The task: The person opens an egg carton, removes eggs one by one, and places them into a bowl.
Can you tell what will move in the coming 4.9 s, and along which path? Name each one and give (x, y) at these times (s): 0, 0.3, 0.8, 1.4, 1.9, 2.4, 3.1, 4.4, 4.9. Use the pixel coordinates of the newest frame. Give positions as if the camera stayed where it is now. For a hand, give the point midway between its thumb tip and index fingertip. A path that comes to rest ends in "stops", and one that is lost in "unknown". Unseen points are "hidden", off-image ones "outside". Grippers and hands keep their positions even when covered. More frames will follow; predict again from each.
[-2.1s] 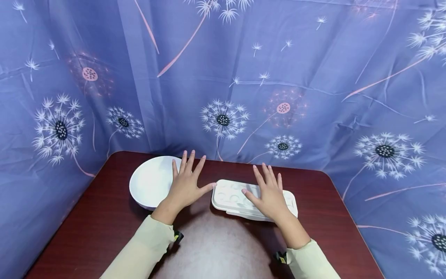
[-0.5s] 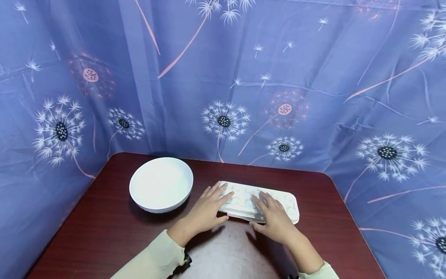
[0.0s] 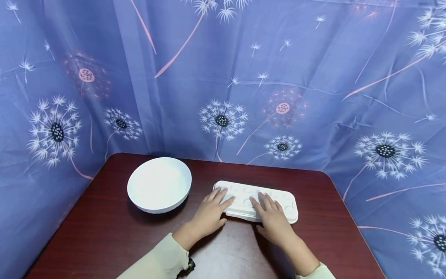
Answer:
left hand: (232, 208) (232, 207) (233, 203) (238, 201) (239, 201) (239, 201) (240, 202) (240, 211) unknown
right hand: (257, 212) (259, 209) (259, 204) (259, 202) (259, 203) (259, 205) (260, 206) (261, 214) (278, 212)

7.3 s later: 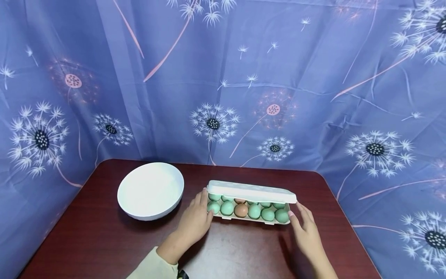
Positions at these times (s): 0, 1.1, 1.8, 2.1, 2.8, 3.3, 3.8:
white plastic egg carton: (250, 202) (250, 197) (249, 193) stops
left hand: (211, 199) (213, 186) (213, 184) (211, 183) stops
right hand: (296, 206) (297, 191) (294, 188) (292, 189) (291, 194) stops

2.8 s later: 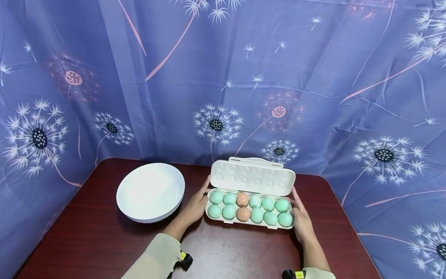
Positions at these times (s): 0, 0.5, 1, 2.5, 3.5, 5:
green egg: (216, 198) (216, 198) (216, 198) (218, 198) (217, 198) (217, 188)
left hand: (210, 186) (211, 184) (211, 184) (223, 195) (223, 195) (222, 185)

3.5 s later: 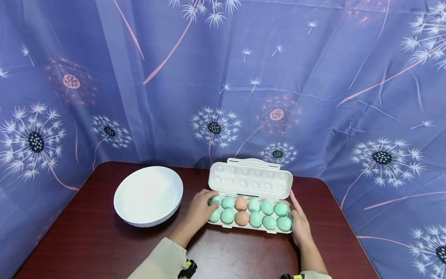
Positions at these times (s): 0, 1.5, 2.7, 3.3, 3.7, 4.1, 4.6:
green egg: (215, 201) (215, 191) (184, 185) (167, 183) (167, 189) (166, 193) (168, 197)
left hand: (221, 198) (220, 188) (188, 182) (171, 180) (172, 186) (172, 190) (174, 195)

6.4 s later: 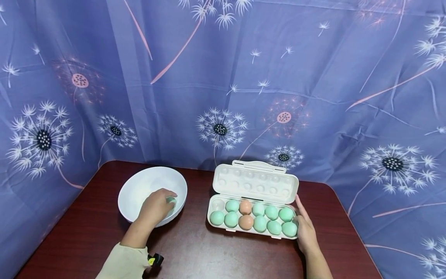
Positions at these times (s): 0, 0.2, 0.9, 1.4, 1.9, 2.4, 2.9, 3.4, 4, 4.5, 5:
green egg: (217, 218) (217, 218) (217, 218) (217, 218) (217, 218) (219, 219) (219, 218) (219, 219) (219, 216) (216, 207) (201, 195)
left hand: (177, 200) (177, 195) (192, 187) (213, 203) (225, 216) (226, 219) (225, 218) (225, 218) (226, 217) (220, 207) (208, 193)

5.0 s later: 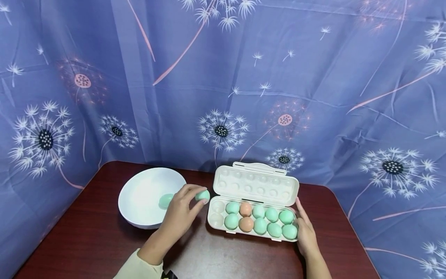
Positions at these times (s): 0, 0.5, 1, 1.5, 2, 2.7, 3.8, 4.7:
green egg: (202, 196) (183, 185) (176, 188) (177, 193) (177, 197) (176, 201) (174, 204) hidden
left hand: (209, 195) (189, 183) (183, 186) (183, 191) (182, 195) (181, 199) (179, 205) (186, 196)

